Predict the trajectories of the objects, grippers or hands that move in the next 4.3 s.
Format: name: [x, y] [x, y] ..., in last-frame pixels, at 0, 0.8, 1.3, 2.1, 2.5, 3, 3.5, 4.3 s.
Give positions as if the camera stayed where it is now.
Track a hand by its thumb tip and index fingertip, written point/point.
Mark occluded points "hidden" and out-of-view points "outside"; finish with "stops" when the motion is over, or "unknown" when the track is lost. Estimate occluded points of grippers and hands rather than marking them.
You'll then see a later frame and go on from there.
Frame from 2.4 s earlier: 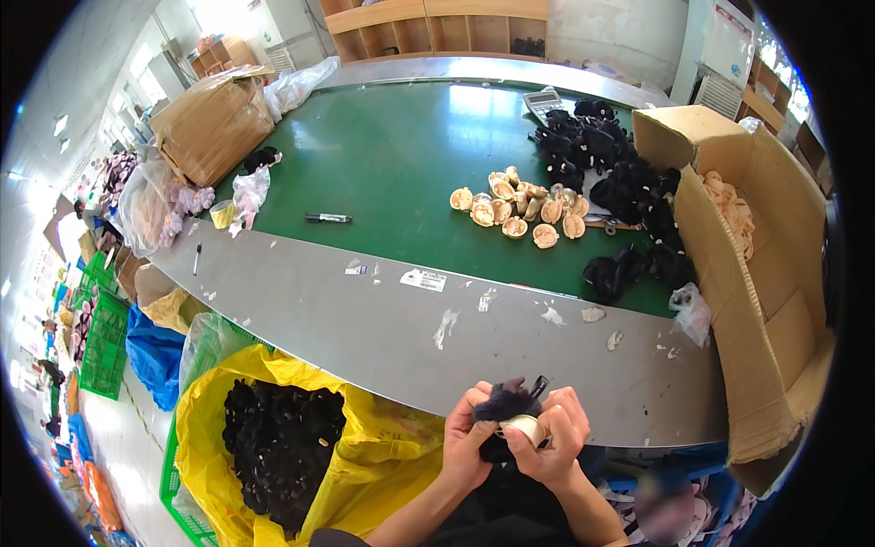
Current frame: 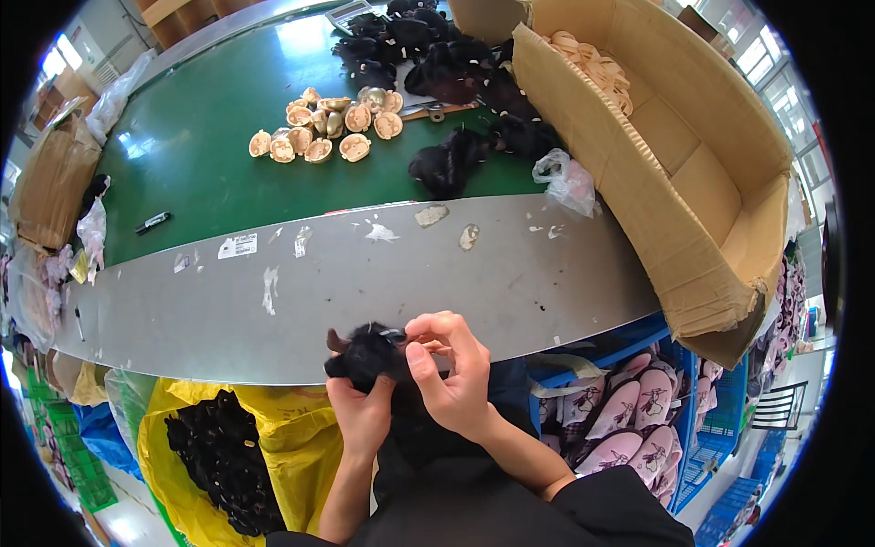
black plush toy with ears and loop: [369, 356] [363, 328] hidden hidden hidden hidden hidden hidden
left hand: [394, 364]/[379, 344] [300, 394]/[326, 323] [306, 504]/[295, 491] [275, 471]/[233, 456] [269, 464]/[237, 453] [260, 457]/[235, 457] [286, 454]/[246, 451] [245, 469]/[234, 476]
right hand: [411, 344]/[412, 329] [384, 367]/[395, 304] [275, 460]/[272, 453] [393, 387]/[386, 383] [345, 269]/[348, 268] [336, 279]/[341, 279] [339, 265]/[347, 267] [351, 232]/[348, 233]

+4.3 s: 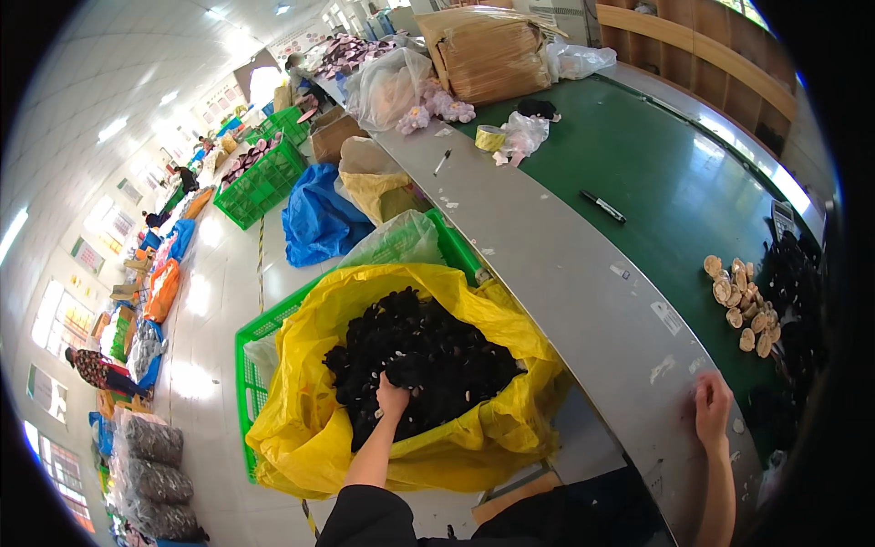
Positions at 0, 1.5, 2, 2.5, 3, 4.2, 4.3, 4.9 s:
handful of black plush toys: [405, 369] [305, 355] [314, 357] [313, 363] [324, 365] [320, 361] [322, 362] hidden
left hand: [406, 381]/[390, 371] [299, 362]/[295, 348] [305, 367]/[308, 353] [304, 367]/[310, 356] [309, 369]/[318, 357] [322, 364]/[317, 352] [322, 367]/[316, 352] [318, 359]/[325, 358]
right hand: [705, 384]/[702, 382] [744, 388]/[750, 382] stops

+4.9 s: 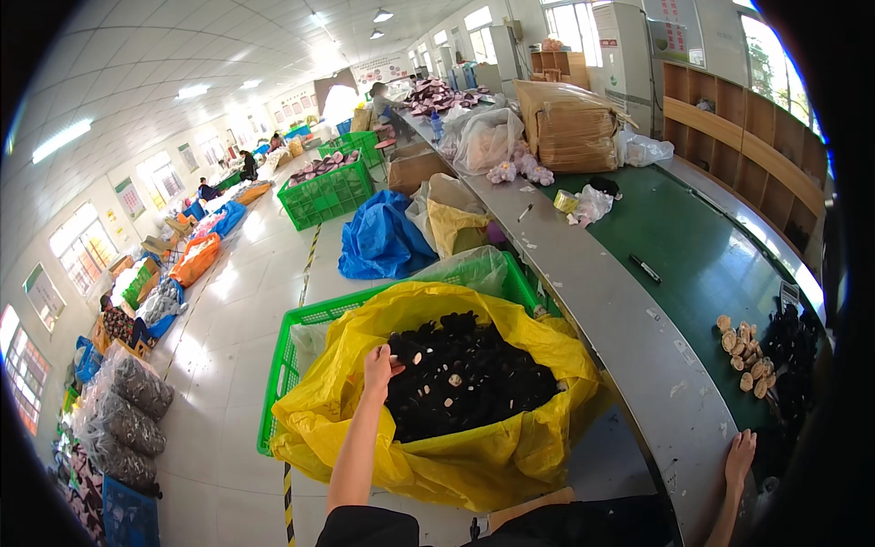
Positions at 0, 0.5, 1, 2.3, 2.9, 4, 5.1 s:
left hand: [389, 345]/[395, 346] [412, 354]/[409, 348] [482, 426]/[471, 413] [468, 440]/[463, 434] [462, 434]/[449, 431] [420, 380]/[410, 363] [390, 376]/[385, 373]

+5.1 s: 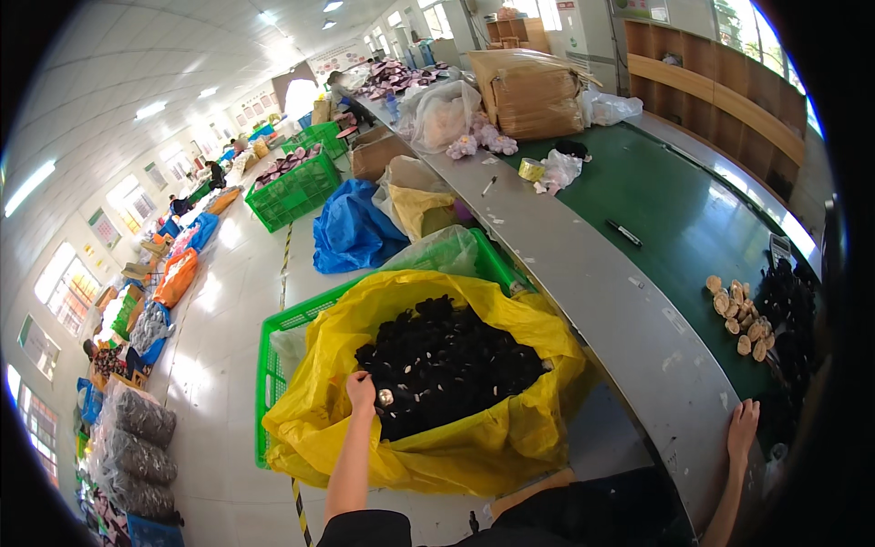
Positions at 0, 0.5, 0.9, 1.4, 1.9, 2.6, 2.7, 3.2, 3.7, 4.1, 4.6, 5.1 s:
black plush toy with ears and loop: [771, 412] [771, 412] [771, 412] [771, 412] [771, 412] [757, 409] [757, 403] [702, 446] [686, 465] [694, 470] [671, 463] [656, 471]
gold plastic shell: [744, 345] [744, 345] [744, 345] [744, 345] [743, 325] hidden hidden hidden hidden hidden [717, 481] [713, 475]
left hand: [367, 376]/[362, 372] [370, 368]/[367, 361] [512, 366]/[513, 366] [640, 424]/[642, 428] [654, 421]/[650, 420] [642, 418]/[637, 418] [649, 421]/[643, 420] [694, 449]/[694, 443] [682, 458]/[677, 450] [678, 492]/[686, 466] [681, 457]/[681, 448] [652, 428]/[659, 452]
right hand: [742, 405]/[744, 404] [740, 406]/[740, 409] [737, 409]/[736, 412] [737, 343]/[740, 346] [727, 333]/[734, 341] [752, 416]/[753, 421] [752, 412]/[755, 411] [680, 480]/[694, 473] [688, 473]/[686, 475] [686, 474]/[691, 471] [696, 475]/[698, 473] [694, 466]/[684, 464]

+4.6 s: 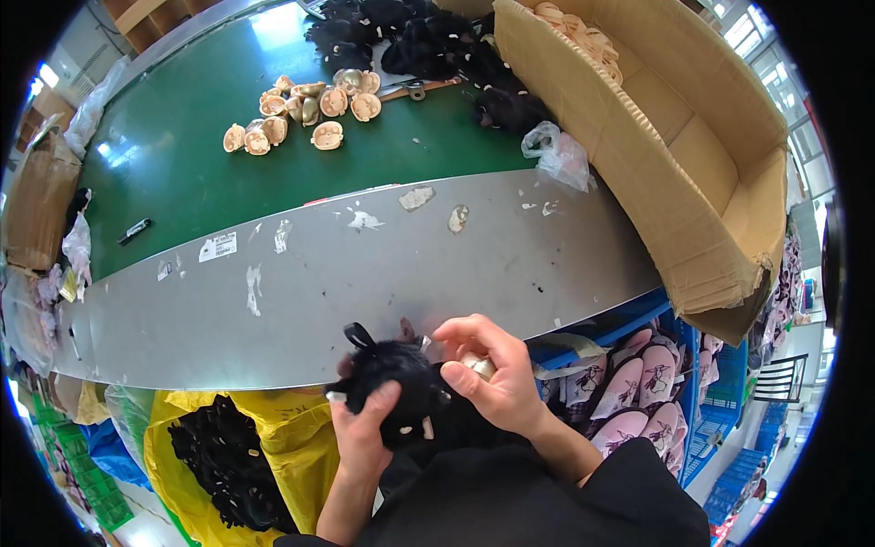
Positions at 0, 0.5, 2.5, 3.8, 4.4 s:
black plush toy with ears and loop: [392, 384] [394, 395] [390, 364] [402, 363] [398, 361]
gold plastic shell: [479, 366] [457, 364] [495, 363] [454, 365] [431, 374]
left hand: [387, 382]/[385, 344] [327, 375]/[380, 349] [420, 361]/[411, 336] [429, 371]/[419, 353] [387, 371]/[401, 355]
right hand: [440, 368]/[444, 344] [420, 364]/[412, 354] [483, 347]/[493, 323] [433, 362]/[446, 329] [401, 394]/[411, 341]

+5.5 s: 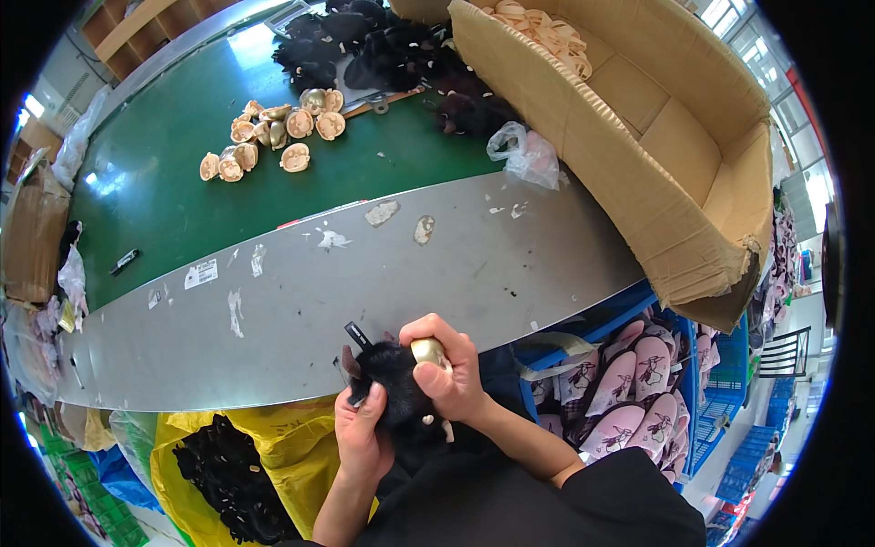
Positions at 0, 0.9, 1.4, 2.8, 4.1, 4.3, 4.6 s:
black plush toy with ears and loop: [394, 387] [399, 391] [388, 375] [415, 424] [403, 434] [380, 432] [389, 405]
gold plastic shell: [429, 356] [419, 356] [427, 374] [454, 436] hidden hidden hidden
left hand: [369, 387]/[389, 358] [427, 412]/[421, 388] [402, 378]/[403, 363] [431, 442]/[413, 421] [414, 431]/[378, 452] [403, 439]/[363, 442] [384, 430]/[360, 382]
right hand: [409, 369]/[404, 343] [421, 364]/[400, 348] [410, 392]/[414, 346] [460, 462]/[423, 418] [398, 468]/[431, 426] [387, 473]/[402, 440] [415, 426]/[413, 415]

